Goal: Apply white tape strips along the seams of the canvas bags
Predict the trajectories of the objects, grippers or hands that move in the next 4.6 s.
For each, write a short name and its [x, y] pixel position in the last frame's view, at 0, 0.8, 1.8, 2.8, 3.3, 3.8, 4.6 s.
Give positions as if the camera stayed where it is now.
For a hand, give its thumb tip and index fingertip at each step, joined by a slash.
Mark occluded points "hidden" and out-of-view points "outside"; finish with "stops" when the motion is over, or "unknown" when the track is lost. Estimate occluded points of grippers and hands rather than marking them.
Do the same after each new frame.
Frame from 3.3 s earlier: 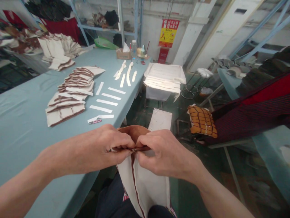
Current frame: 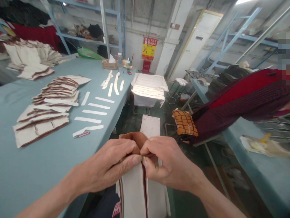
cream canvas bag with brown lining: [141, 180] [141, 184] [142, 172] [153, 166] [151, 169] [153, 168] [161, 163]
left hand: [139, 155]/[129, 168] [139, 160]/[125, 171] [122, 156]/[111, 175] [143, 149]/[144, 157] [135, 152]/[140, 158] [144, 151]/[142, 161] [151, 152]/[153, 157]
right hand: [146, 158]/[148, 166] [135, 165]/[148, 167] [155, 140]/[150, 147] [150, 155]/[152, 150] [144, 156]/[147, 154] [148, 154]/[151, 153] [157, 154]/[162, 152]

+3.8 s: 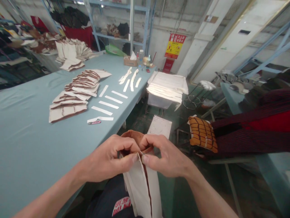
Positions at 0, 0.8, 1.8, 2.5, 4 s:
cream canvas bag with brown lining: [142, 177] [154, 175] [142, 186] [120, 187] [128, 179]
left hand: [137, 154]/[133, 165] [145, 158]/[146, 164] [137, 157]/[127, 170] [122, 154]/[123, 163] [124, 154]/[124, 161]
right hand: [141, 159]/[145, 158] [152, 162]/[159, 161] [143, 166]/[147, 171] [130, 158]/[131, 165] [131, 157]/[132, 163]

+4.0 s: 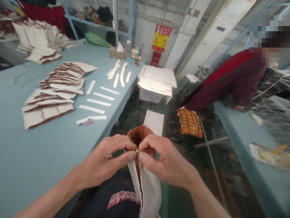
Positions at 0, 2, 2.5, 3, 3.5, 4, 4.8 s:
cream canvas bag with brown lining: [143, 174] [57, 143] [59, 136] [60, 130] [62, 123] [64, 124] [120, 136]
white tape strip: [92, 118] [92, 118] [89, 123] [94, 123] [81, 104] [83, 114] [130, 128]
left hand: [135, 152]/[135, 158] [42, 142]/[46, 153] unknown
right hand: [141, 153]/[144, 159] [63, 129]/[61, 131] [82, 122]/[83, 120] [79, 123]/[81, 121] [69, 99]/[76, 101] [67, 106]/[76, 108] [124, 115]/[133, 124]

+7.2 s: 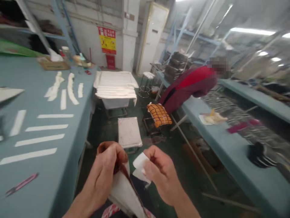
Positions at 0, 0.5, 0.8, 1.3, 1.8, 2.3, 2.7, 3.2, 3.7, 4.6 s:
cream canvas bag with brown lining: [121, 185] [116, 190] [110, 201] [106, 211] [110, 195] [118, 187] [122, 186] [121, 183] [118, 182] [112, 174]
white tape strip: [141, 165] [130, 178] [126, 195] [125, 200] [131, 177] [126, 178] [129, 174] [128, 172] [124, 170] [117, 165]
left hand: [110, 149]/[118, 166] [122, 168]/[108, 186] [112, 206]/[111, 215] [96, 211]/outside [100, 183]/[104, 199] [115, 169]/[124, 179] [120, 169]/[113, 195] [118, 168]/[114, 195] [117, 163]/[111, 189] [112, 159]/[112, 180]
right hand: [138, 162]/[142, 170] [131, 173]/[133, 183] [122, 189]/[126, 198] [121, 192]/[127, 201] [128, 172]/[135, 177] [127, 173]/[134, 182] [130, 167]/[135, 174] [132, 165]/[136, 172] [128, 164]/[129, 172] [123, 161]/[123, 168]

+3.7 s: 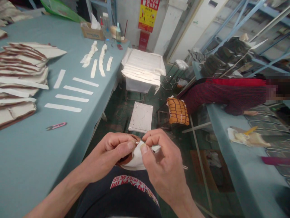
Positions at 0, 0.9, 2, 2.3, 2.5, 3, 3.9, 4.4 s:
cream canvas bag with brown lining: [134, 159] [129, 148] [117, 140] [112, 140] [112, 143] [124, 153] [125, 162] [131, 169]
white tape strip: [141, 150] [135, 142] [127, 139] [126, 142] [124, 144] [129, 146] [130, 170] [135, 181]
left hand: [138, 141]/[124, 162] [133, 134]/[126, 153] [122, 139]/[125, 148] [117, 140]/[125, 149] [115, 141]/[122, 150] [119, 141]/[119, 150] [114, 156]/[119, 161] [117, 160]/[130, 167]
right hand: [147, 146]/[147, 154] [141, 141]/[141, 147] [130, 137]/[130, 143] [126, 138]/[129, 138] [122, 137]/[126, 138] [127, 131]/[130, 137] [132, 159]/[142, 156] [137, 162]/[145, 166]

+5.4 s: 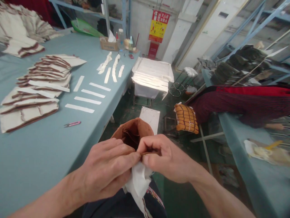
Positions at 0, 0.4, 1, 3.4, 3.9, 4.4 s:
cream canvas bag with brown lining: [136, 165] [138, 162] [141, 165] [159, 146] [139, 148] [50, 175]
white tape strip: [139, 180] [136, 179] [142, 183] [163, 150] [142, 156] [56, 179]
left hand: [125, 161]/[142, 162] [135, 156]/[127, 170] [153, 159]/[130, 165] [154, 131]/[138, 147] [131, 139]/[125, 154] [49, 160]/[30, 190]
right hand: [145, 163]/[143, 166] [147, 161]/[148, 168] [150, 161]/[150, 166] [165, 129]/[161, 138] [140, 133]/[140, 144] [43, 155]/[61, 163]

